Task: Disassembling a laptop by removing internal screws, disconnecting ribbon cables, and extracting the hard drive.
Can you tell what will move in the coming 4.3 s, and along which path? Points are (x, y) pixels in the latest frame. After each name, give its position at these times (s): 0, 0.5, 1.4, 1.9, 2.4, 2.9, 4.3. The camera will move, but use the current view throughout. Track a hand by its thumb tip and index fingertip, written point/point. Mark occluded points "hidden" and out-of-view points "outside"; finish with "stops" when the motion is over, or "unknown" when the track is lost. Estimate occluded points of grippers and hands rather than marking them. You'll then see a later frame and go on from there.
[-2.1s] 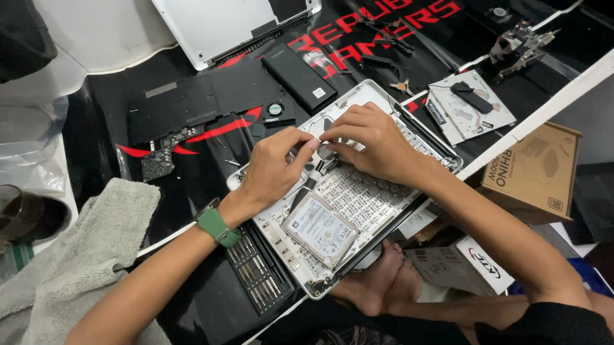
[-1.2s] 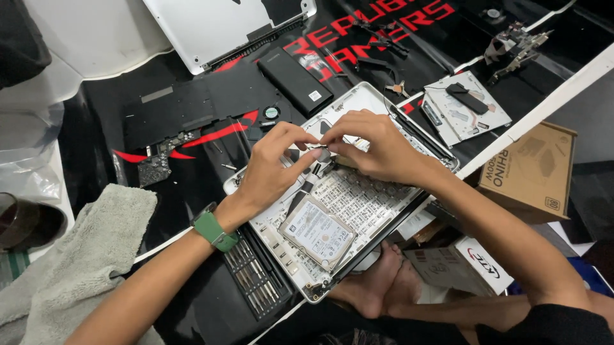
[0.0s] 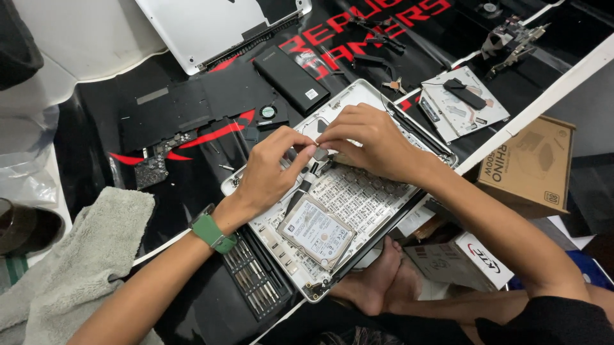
right hand: (326, 141)/(322, 141) (324, 143)/(320, 145) (332, 140)/(329, 132) outside unknown

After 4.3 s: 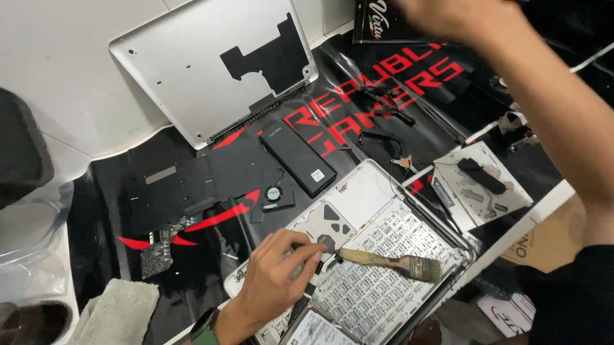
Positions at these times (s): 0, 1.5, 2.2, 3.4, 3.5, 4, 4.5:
black and white screwdriver: (307, 290) (307, 290) (307, 290) (316, 254) (313, 251) (313, 250) (318, 237)
left hand: (316, 256)/(322, 250) (309, 253)/(306, 250) (295, 257)/(297, 255) (305, 263)/(313, 248) (313, 268)/(314, 246) (311, 263)/(313, 240) (299, 254)/(295, 233)
right hand: (376, 39)/(371, 14) (326, 237)/(341, 229) (358, 267)/(329, 259) (341, 241)/(339, 237) (347, 236)/(343, 236) (352, 238)/(351, 233) (355, 222)/(353, 221)

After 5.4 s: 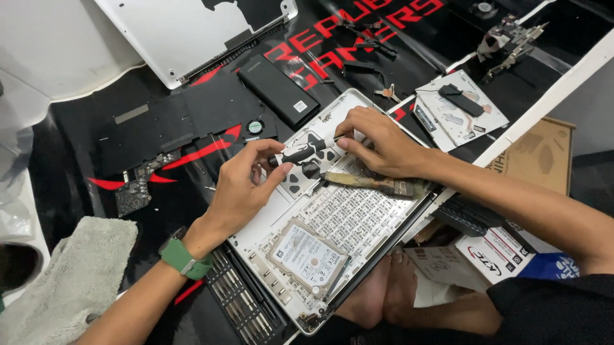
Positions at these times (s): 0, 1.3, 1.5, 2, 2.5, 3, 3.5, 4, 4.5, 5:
black and white screwdriver: (305, 153) (310, 147) (308, 149) (308, 150) (309, 131) (313, 132) (315, 134) (315, 138) stops
left hand: (287, 167)/(279, 149) (284, 164)/(278, 149) (283, 165)/(281, 148) (281, 167)/(275, 161) (276, 167)/(274, 161) (304, 277)/(293, 233) (306, 267)/(294, 228) stops
right hand: (338, 141)/(338, 139) (344, 134)/(342, 134) (346, 134)/(343, 136) (347, 136)/(346, 135) (344, 122)/(346, 122) (347, 124)/(346, 123) (349, 127)/(346, 122) stops

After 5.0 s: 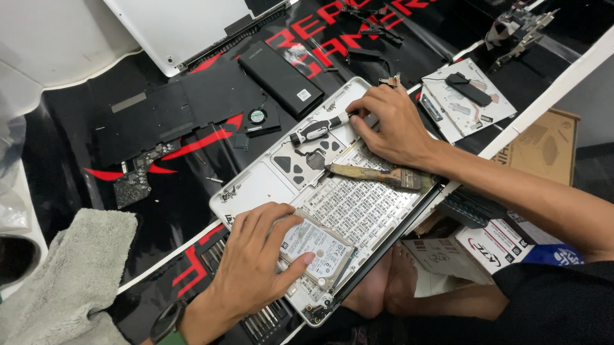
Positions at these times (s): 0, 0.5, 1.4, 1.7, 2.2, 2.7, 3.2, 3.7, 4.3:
left hand: (311, 254)/(299, 218) (310, 255)/(299, 219) (310, 254)/(299, 218) (309, 253)/(298, 217) (309, 253)/(298, 216) (310, 252)/(300, 215) (310, 253)/(300, 217) (305, 246)/(288, 212) (305, 247)/(290, 215)
right hand: (353, 119)/(349, 114) (354, 121)/(350, 114) (355, 121)/(351, 112) (355, 120)/(350, 111) (355, 119)/(350, 110) (354, 119)/(351, 110) (360, 113)/(354, 106) (324, 240)/(316, 212) (320, 240)/(313, 212)

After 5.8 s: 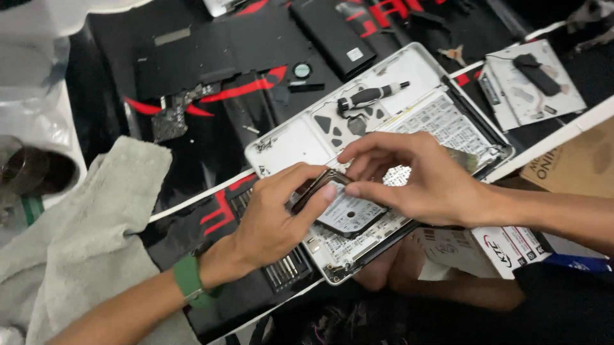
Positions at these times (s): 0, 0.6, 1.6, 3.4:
silver laptop hard drive: (343, 205) (328, 203) (318, 219) (336, 231)
left hand: (330, 192)/(333, 177) (311, 180)/(313, 181) (308, 205)/(308, 202) (310, 208)/(316, 205)
right hand: (355, 199)/(340, 165) (375, 175)/(354, 140) (390, 86)/(372, 75) unknown

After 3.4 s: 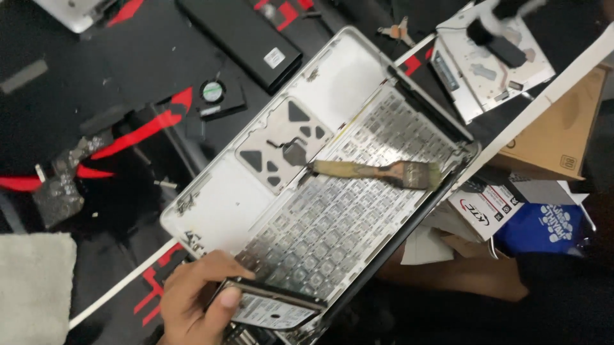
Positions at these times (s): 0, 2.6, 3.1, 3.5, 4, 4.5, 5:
black and white screwdriver: hidden hidden hidden hidden (611, 290) outside outside
silver laptop hard drive: (272, 306) outside outside outside outside (241, 343) (242, 343)
left hand: (234, 292)/(244, 279) outside/(211, 334) outside/(204, 341) outside/(201, 328) (201, 325)/(213, 319) (199, 321)/(212, 311) (196, 326)/(211, 314)

